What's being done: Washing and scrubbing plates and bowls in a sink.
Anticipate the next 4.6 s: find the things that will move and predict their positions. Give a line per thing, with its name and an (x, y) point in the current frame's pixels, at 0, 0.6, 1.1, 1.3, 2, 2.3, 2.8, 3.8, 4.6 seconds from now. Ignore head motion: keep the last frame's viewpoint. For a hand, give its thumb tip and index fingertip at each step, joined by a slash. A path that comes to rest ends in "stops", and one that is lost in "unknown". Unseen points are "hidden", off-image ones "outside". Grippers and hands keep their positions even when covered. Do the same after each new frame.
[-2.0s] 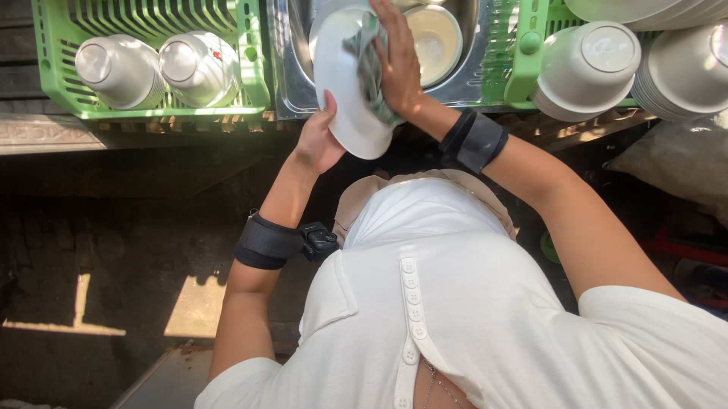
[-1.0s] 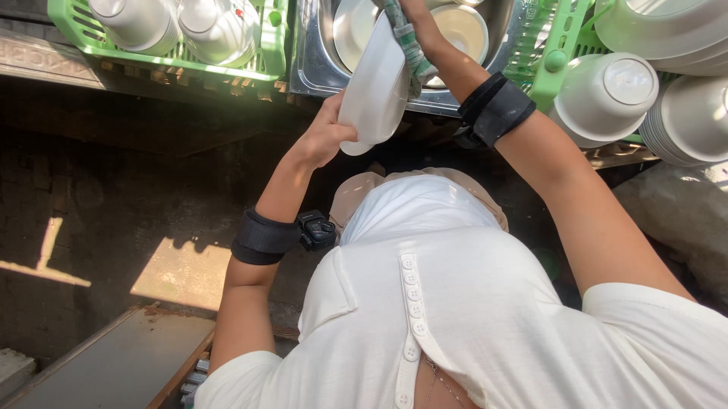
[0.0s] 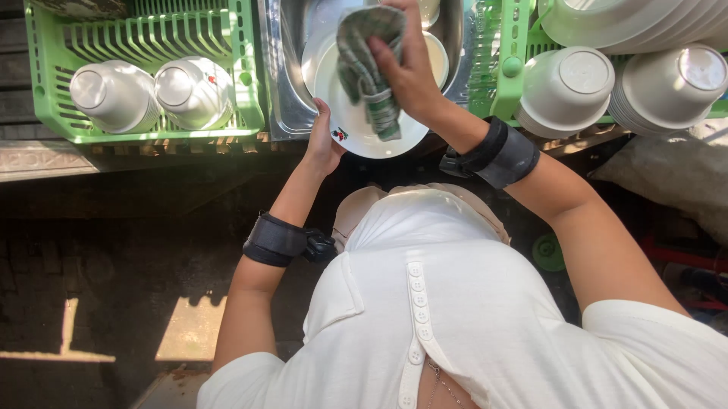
white plate with rooster print: (370, 97) (333, 110) (297, 169) (260, 171) (428, 48) (482, 18) (515, 17) (541, 33) (598, 34)
green checked dishcloth: (370, 68) (354, 130) (330, 166) (325, 107) (330, 102) stops
white deep plate: (354, 65) (354, 65) (354, 65) (354, 65) (354, 65) (354, 65) (354, 65) (354, 65) (366, 36)
white plate with rooster print: hidden hidden hidden hidden hidden hidden (508, 46) (508, 46) (368, 70)
left hand: (318, 99)/(347, 95) (277, 121)/(302, 111) (249, 199)/(255, 190) (206, 216)/(221, 205) (494, 56)/(471, 21) (606, 21)/outside (639, 11)/outside outside (347, 24)/(325, 10)
right hand: (369, 50)/(383, 16) (358, 153)/(356, 134) (343, 186)/(331, 173) (325, 154)/(318, 110) (519, 129)/(518, 104) (606, 67)/(619, 44) (645, 11)/outside (695, 47)/(715, 16) (377, 76)/(386, 59)

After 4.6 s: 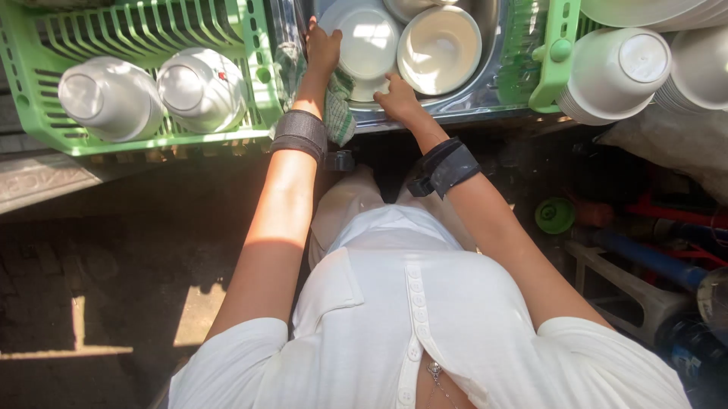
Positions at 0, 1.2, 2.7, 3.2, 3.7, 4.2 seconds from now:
green checked dishcloth: (336, 114) (336, 114) (336, 114) (336, 114) (336, 114) (410, 77)
white deep plate: (362, 40) (353, 18) (419, 146) (426, 142) (350, 170) (336, 181)
white plate with rooster print: (365, 86) (361, 48) (450, 177) (461, 169) (502, 114) (393, 162)
left hand: (339, 27)/(314, 10) outside (423, 154)/(414, 118) (420, 148)/(417, 120) (321, 183)/(315, 161) (300, 205)/(307, 186)
right hand: (375, 93)/(385, 71) (373, 55)/(367, 65) (421, 174)/(431, 123) (424, 166)/(440, 114) (496, 86)/(549, 62) (405, 115)/(391, 92)

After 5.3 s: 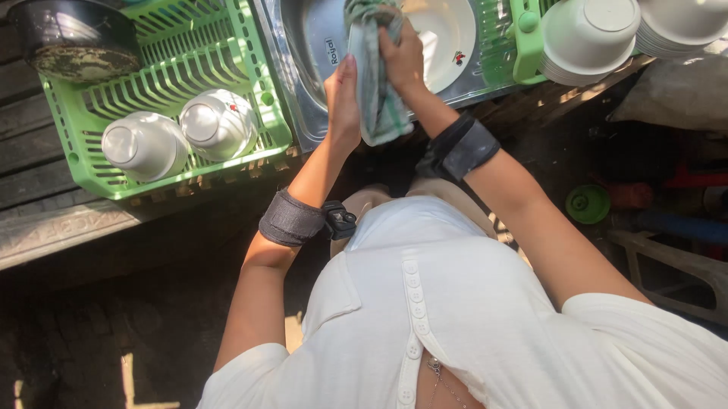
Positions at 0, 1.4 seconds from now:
green checked dishcloth: (378, 70) (352, 104)
white deep plate: (357, 62) (317, 73)
left hand: (348, 58)/(368, 56) (295, 95)/(312, 77)
right hand: (386, 38)/(387, 30) (351, 96)/(352, 60)

